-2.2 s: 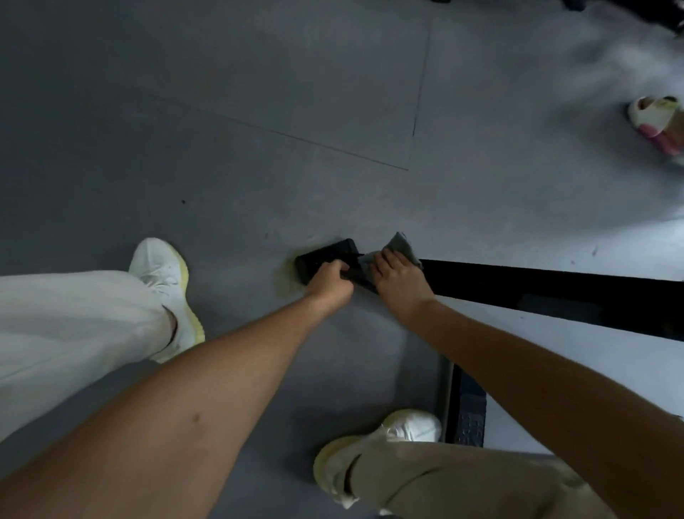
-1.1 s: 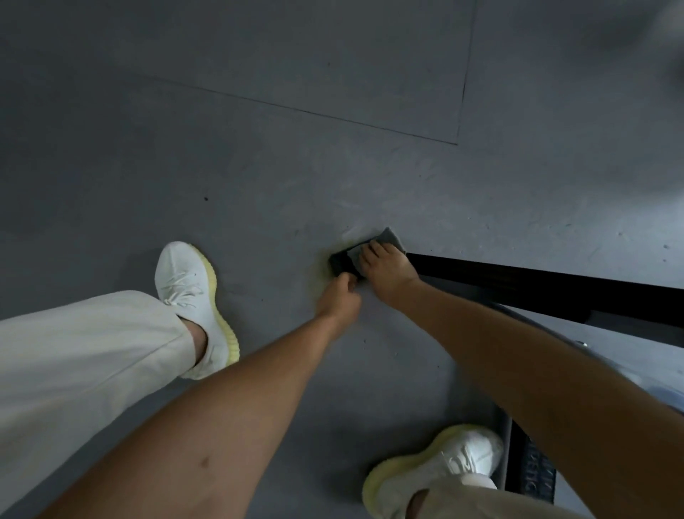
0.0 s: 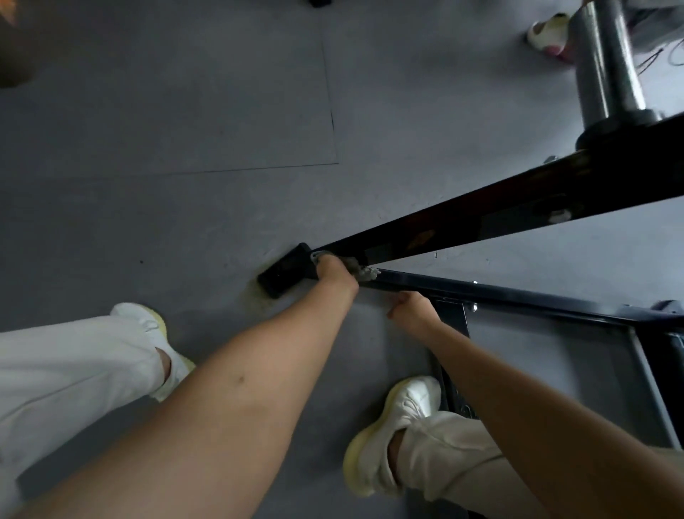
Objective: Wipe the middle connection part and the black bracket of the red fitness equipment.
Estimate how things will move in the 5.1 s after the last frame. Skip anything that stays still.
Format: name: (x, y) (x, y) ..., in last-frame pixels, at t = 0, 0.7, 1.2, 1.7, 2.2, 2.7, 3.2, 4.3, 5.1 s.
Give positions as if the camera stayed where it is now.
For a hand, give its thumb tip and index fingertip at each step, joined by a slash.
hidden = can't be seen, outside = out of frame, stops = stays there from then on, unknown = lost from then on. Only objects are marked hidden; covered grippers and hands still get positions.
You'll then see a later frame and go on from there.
gray cleaning cloth: hidden hidden (572, 231) (617, 221) outside hidden hidden hidden hidden
right hand: (396, 314)/(390, 308) (440, 315)/(429, 300) (494, 325)/(489, 297) (591, 311)/(586, 273) outside unknown

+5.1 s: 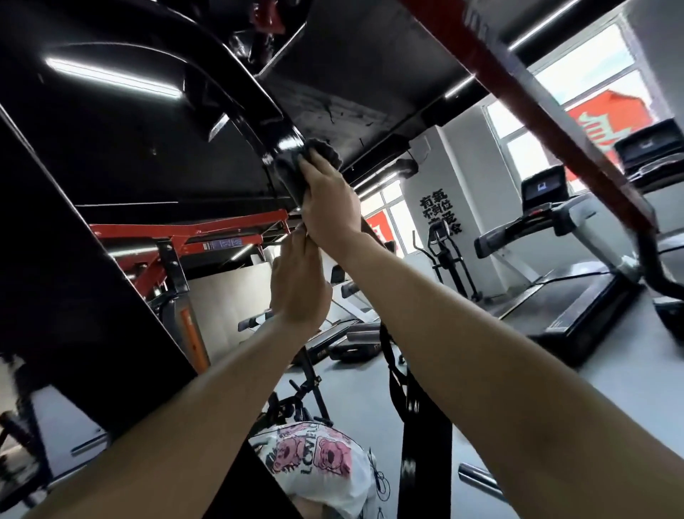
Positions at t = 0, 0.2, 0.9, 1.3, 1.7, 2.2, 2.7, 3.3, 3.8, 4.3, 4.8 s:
gray cleaning cloth: (308, 162) (341, 209) (441, 334) (454, 349) (472, 352) (531, 454) (537, 450) (543, 460) (505, 455) (493, 450) (477, 427)
left hand: (307, 281)/(312, 227) (321, 292)/(332, 244) (385, 371)/(402, 320) (416, 389)/(411, 351) (447, 404)/(444, 360) (452, 412)/(458, 377) (463, 426)/(474, 380) (466, 425)/(475, 384) (455, 423)/(458, 382) (460, 459)/(429, 401) (449, 484)/(423, 431)
right hand: (311, 187)/(300, 154) (346, 236)/(339, 203) (444, 371)/(440, 341) (472, 381)/(460, 354) (467, 377)/(466, 357) (536, 490)/(527, 455) (538, 489)/(535, 455) (545, 496)/(542, 461) (516, 472)/(508, 455) (501, 470)/(491, 443) (481, 446)/(482, 429)

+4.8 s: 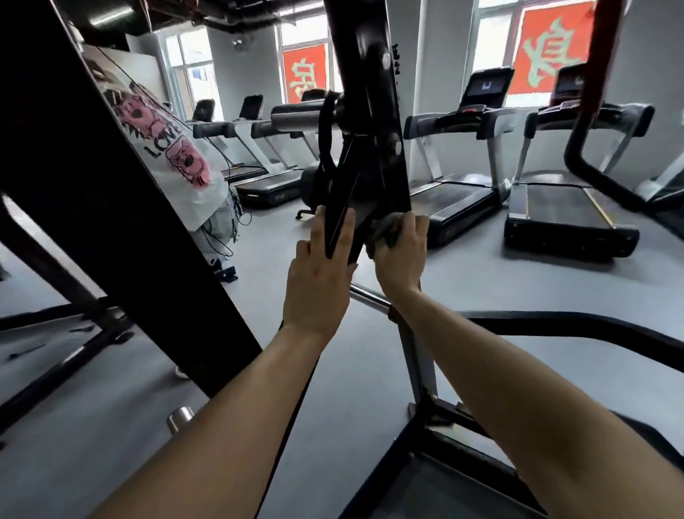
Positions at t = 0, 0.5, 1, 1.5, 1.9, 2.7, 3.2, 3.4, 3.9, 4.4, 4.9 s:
gray cleaning cloth: (385, 229) (386, 232) (387, 304) (405, 319) (406, 337) (418, 397) (413, 423) (397, 438) (400, 431) (389, 452) (388, 449)
left hand: (350, 263)/(342, 211) (342, 269)/(336, 220) (329, 296)/(334, 253) (341, 307)/(348, 260) (389, 386)/(386, 365) (372, 495)/(370, 475) outside/(358, 492) outside/(357, 492) outside/(361, 514) outside/(363, 509) outside/(361, 498)
right hand: (382, 246)/(390, 231) (396, 249)/(388, 237) (403, 324)/(395, 313) (413, 352)/(406, 333) (416, 365)/(404, 346) (432, 423)/(417, 407) (423, 433)/(420, 427) (409, 454)/(403, 447) (402, 444)/(403, 429) (400, 475)/(394, 450) (393, 467)/(390, 446)

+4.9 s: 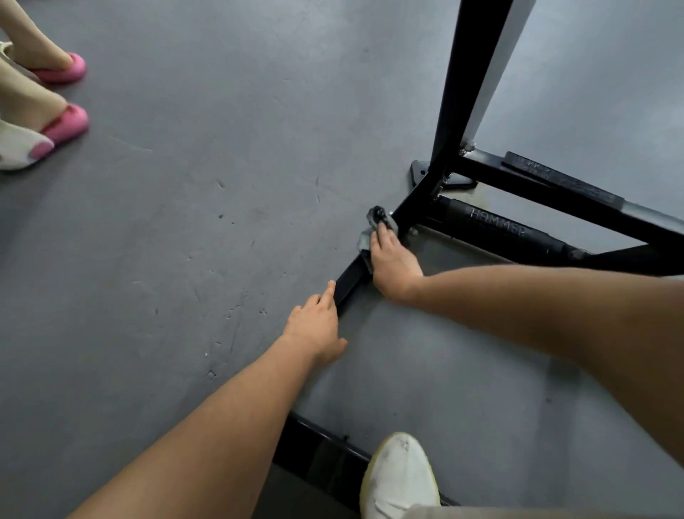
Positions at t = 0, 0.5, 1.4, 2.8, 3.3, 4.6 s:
gray cleaning cloth: (375, 230) (335, 272) (281, 352) (216, 445) outside hidden
left hand: (344, 337)/(331, 296) (287, 393)/(280, 366) (182, 517)/(191, 479) outside outside unknown
right hand: (382, 255)/(380, 226) (338, 290)/(337, 269) (298, 373)/(283, 334) (220, 500)/(209, 448) outside unknown

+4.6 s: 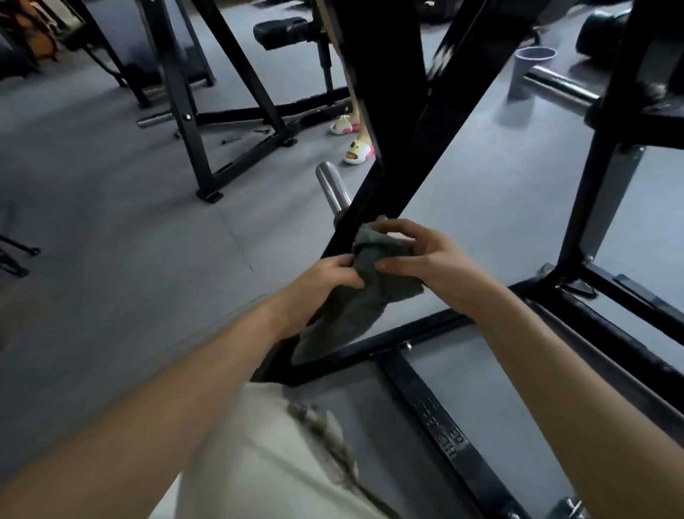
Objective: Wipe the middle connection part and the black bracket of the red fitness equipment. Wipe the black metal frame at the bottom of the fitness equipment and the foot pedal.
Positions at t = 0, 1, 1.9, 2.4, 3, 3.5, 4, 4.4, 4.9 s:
gray cleaning cloth: (361, 284) (406, 361) (407, 362) (432, 391) (449, 419) (499, 468) (503, 481) (465, 437) (329, 362)
left hand: (367, 287)/(380, 275) (386, 389)/(392, 376) (391, 404)/(396, 388) (404, 405)/(412, 391) (409, 412)/(423, 396) (421, 422)/(440, 411) (430, 412)/(437, 408) (403, 392)/(407, 390) (333, 332)/(332, 333)
right hand: (379, 267)/(371, 233) (413, 391)/(410, 376) (409, 402)/(403, 369) (439, 439)/(434, 408) (433, 450)/(454, 427) (443, 474)/(485, 475) (452, 466)/(483, 474) (424, 424)/(442, 431) (330, 353)/(323, 342)

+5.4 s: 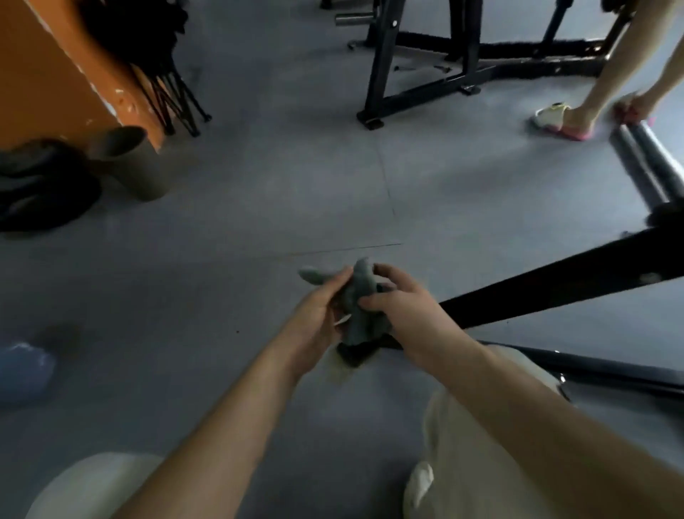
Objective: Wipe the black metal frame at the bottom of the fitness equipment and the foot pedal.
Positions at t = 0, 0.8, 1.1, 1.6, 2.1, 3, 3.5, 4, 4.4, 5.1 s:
gray cleaning cloth: (358, 300) outside hidden hidden hidden hidden hidden hidden hidden hidden
left hand: (349, 266)/(366, 271) outside unknown
right hand: (362, 300)/(360, 271) outside unknown

